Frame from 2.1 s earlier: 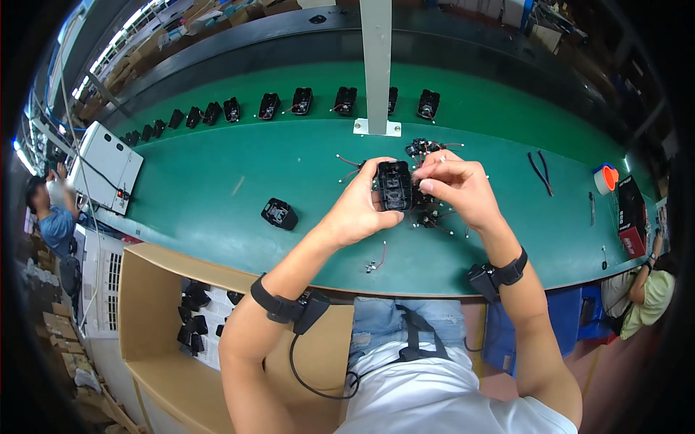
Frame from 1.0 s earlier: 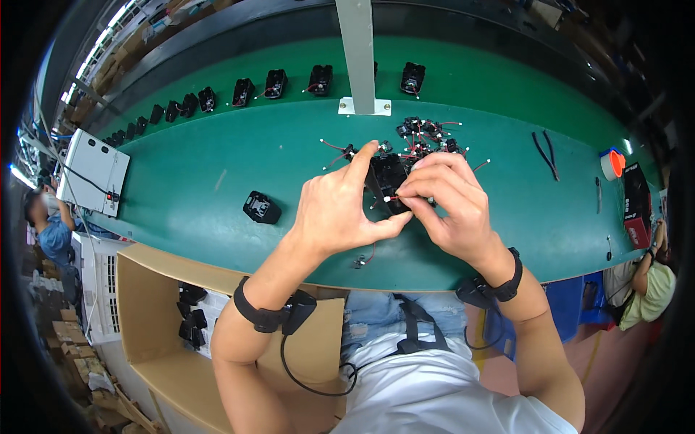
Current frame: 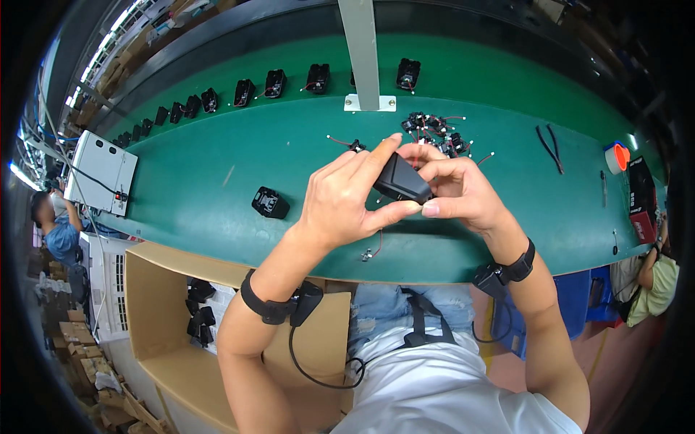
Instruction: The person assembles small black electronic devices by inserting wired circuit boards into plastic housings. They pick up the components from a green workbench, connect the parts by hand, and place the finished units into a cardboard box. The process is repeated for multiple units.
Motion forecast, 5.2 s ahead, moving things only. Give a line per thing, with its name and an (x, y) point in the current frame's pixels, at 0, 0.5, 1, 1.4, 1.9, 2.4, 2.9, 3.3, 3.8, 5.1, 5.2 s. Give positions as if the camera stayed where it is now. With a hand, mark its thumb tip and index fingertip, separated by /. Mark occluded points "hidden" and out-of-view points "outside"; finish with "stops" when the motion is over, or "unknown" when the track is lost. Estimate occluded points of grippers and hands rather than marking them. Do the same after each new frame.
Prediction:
black plastic housing: (402, 180) (409, 169) (465, 81) (443, 74) stops
black plastic housing: (270, 203) (270, 203) (276, 195) (296, 165) (342, 162) (391, 180) (396, 184) (394, 204) (393, 203) (496, 82) (497, 83)
small wired circuit board: hidden hidden hidden hidden (384, 146) (409, 160) (417, 187) (410, 210) (394, 217) hidden hidden
left hand: (410, 205)/(396, 136) (388, 198)/(378, 142) (289, 214)/(269, 175) (305, 183)/(297, 152) (366, 170)/(347, 151) (401, 204)/(392, 147) (396, 217)/(413, 147) (363, 226)/(403, 189) (363, 220)/(406, 174) (379, 161)/(363, 146) (380, 160)/(364, 146)
right hand: (426, 215)/(413, 186) (434, 177)/(425, 167) (469, 97)/(469, 87) (395, 134)/(392, 125) (391, 146)/(382, 137) (421, 162)/(418, 153) (426, 190)/(428, 183) (426, 213)/(427, 209) (412, 222)/(406, 215) (490, 97)/(493, 85) (493, 98)/(496, 87)

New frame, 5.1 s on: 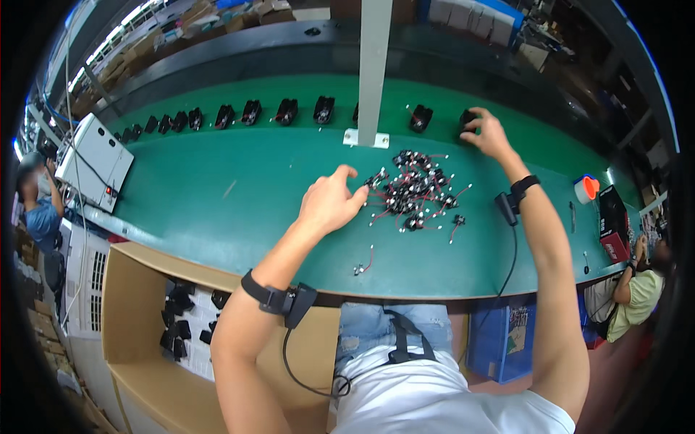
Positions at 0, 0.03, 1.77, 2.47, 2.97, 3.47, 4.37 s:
black plastic housing: (468, 123) (469, 124) (415, 125) stops
black plastic housing: hidden hidden hidden hidden (216, 371) (190, 231) (246, 187)
black plastic housing: hidden hidden hidden hidden (243, 367) (226, 232) (266, 205)
black plastic housing: hidden hidden hidden hidden (213, 373) (175, 231) (223, 208)
left hand: (363, 189)/(348, 176) (364, 188)/(350, 175) (282, 385)/(272, 363) (271, 371)/(267, 379) (234, 372)/(244, 371) (216, 239)/(212, 240) (257, 368)/(236, 372)
right hand: (463, 137)/(466, 126) (466, 138)/(469, 129) (507, 208)/(504, 199) (505, 212)/(502, 202) (504, 211)/(500, 201) (493, 217)/(490, 209) (497, 221)/(493, 215)

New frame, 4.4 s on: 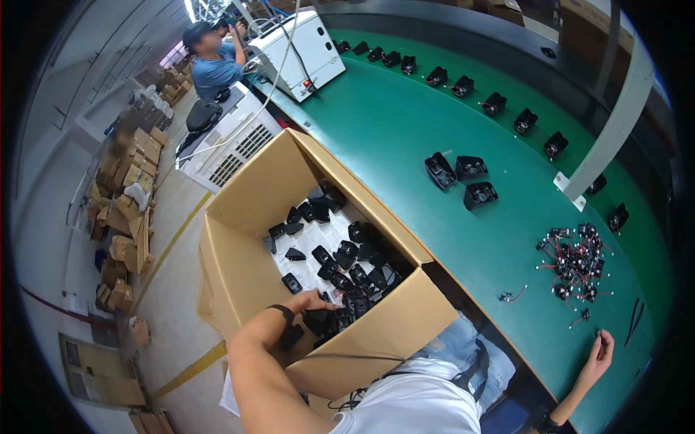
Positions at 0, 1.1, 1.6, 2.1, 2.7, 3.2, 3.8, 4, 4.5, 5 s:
black plastic housing: hidden hidden hidden hidden (427, 193) (494, 217) (566, 247) (573, 254) (587, 261) (583, 266)
black plastic housing: hidden hidden hidden hidden (420, 190) (516, 220) (532, 223) (538, 224) stops
black plastic housing: hidden hidden hidden hidden (407, 184) (464, 184) (442, 172) stops
black plastic housing: hidden hidden hidden hidden (429, 194) (510, 231) (521, 225) stops
small wired circuit board: hidden hidden hidden hidden (596, 330) (583, 314) (581, 260) (578, 262) (587, 273) (593, 274)
left hand: (339, 308)/(315, 296) (326, 337)/(340, 331) (317, 341)/(338, 342) (315, 333)/(320, 329) (416, 223)/(449, 188) (514, 208)/(527, 168) (574, 214)/(579, 234) (582, 238)/(580, 255) (577, 269)/(591, 238) (573, 292)/(582, 249)
right hand: (599, 340)/(601, 333) (595, 337)/(597, 330) (592, 339)/(594, 332) (589, 342)/(593, 336) (592, 334)/(598, 325) (583, 318)/(585, 307) (581, 266)/(587, 255) (576, 269)/(584, 262) (587, 278)/(595, 273) (592, 278)/(596, 273)

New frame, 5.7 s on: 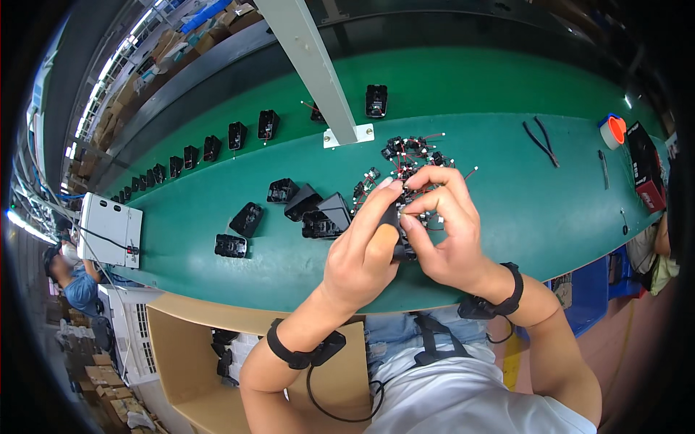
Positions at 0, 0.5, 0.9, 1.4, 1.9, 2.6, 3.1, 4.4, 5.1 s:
black plastic housing: (395, 226) (374, 212) (381, 204) (387, 202) (415, 95) (371, 99) stops
black plastic housing: (335, 208) (335, 208) (335, 208) (335, 208) (345, 210) (345, 203) (378, 216) (392, 213) (383, 227)
small wired circuit board: hidden hidden hidden hidden hidden (420, 138) (400, 173) (400, 212) (395, 234)
left hand: (398, 225)/(384, 229) (396, 223)/(365, 194) (370, 187)/(383, 181) (369, 182)/(368, 176) (356, 225)/(332, 188) (337, 220)/(342, 192) (386, 213)/(391, 190) (371, 189)/(393, 185) (352, 187)/(396, 208)
right hand: (405, 219)/(413, 211) (409, 209)/(402, 201) (398, 245)/(394, 221) (401, 225)/(390, 202) (419, 111)/(417, 98) (428, 139)/(423, 130) (411, 171)/(409, 165) (408, 210)/(412, 202) (405, 235)/(407, 225)

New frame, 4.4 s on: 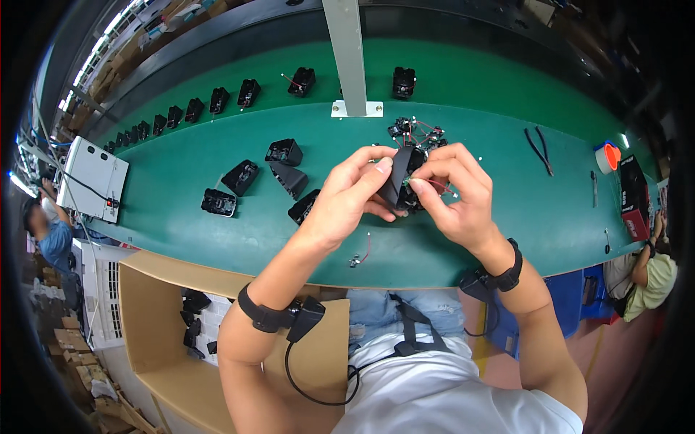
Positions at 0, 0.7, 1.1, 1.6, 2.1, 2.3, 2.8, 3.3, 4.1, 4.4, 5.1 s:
black plastic housing: (402, 179) (403, 188) (419, 189) (415, 178) (420, 183) (421, 189) (386, 210) (430, 72) (416, 81) stops
black plastic housing: (283, 152) (283, 152) (283, 152) (283, 152) (283, 152) (283, 152) (283, 152) (283, 152) (339, 151) (346, 151) (371, 168)
small wired circuit board: (407, 182) (401, 202) (413, 201) (408, 191) (404, 196) (402, 188) hidden hidden hidden hidden hidden
small wired circuit board: hidden hidden hidden hidden hidden hidden hidden hidden (395, 125) (403, 102) (418, 162)
left hand: (382, 155)/(401, 158) (365, 148)/(402, 179) (380, 166)/(404, 191) (377, 158)/(398, 192) (380, 156)/(402, 194) (379, 156)/(404, 192) (389, 151)/(408, 193) (314, 159)/(287, 128) (356, 156)/(325, 140) (367, 157)/(344, 139) (388, 190)/(381, 131)
right hand: (414, 181)/(420, 174) (410, 206)/(414, 194) (418, 202)/(427, 192) (419, 196)/(425, 187) (412, 197)/(414, 186) (411, 196)/(412, 185) (417, 211)/(409, 194) (446, 88)/(448, 76) (403, 134)/(387, 119) (404, 102)/(393, 90) (422, 163)/(414, 149)

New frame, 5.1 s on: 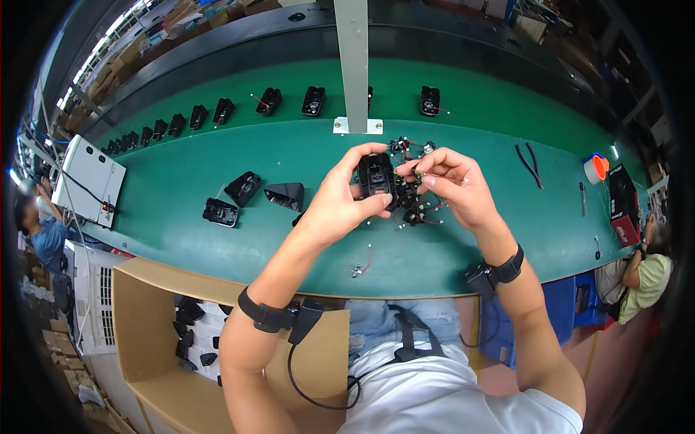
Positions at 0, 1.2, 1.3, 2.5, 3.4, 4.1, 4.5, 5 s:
black plastic housing: (377, 181) (407, 201) (407, 200) (400, 169) (454, 107) stops
black plastic housing: (285, 196) (285, 196) (285, 196) (285, 196) (282, 197) (296, 198) (372, 183) (399, 197)
small wired circuit board: (419, 177) (419, 208) (419, 207) hidden hidden hidden hidden hidden
small wired circuit board: hidden hidden hidden hidden (390, 147) (399, 157) (407, 179) (410, 209)
left hand: (391, 202)/(384, 147) (409, 235)/(402, 155) (413, 235)/(405, 156) (414, 217)/(369, 147) (320, 195)/(289, 182) (298, 211)/(300, 190) (373, 216)/(387, 162) (402, 235)/(397, 158)
right hand: (423, 178)/(415, 164) (411, 216)/(407, 210) (412, 216)/(407, 212) (427, 198)/(416, 182) (399, 156)/(389, 147) (406, 161)/(402, 159) (418, 185)/(415, 176) (418, 213)/(421, 206)

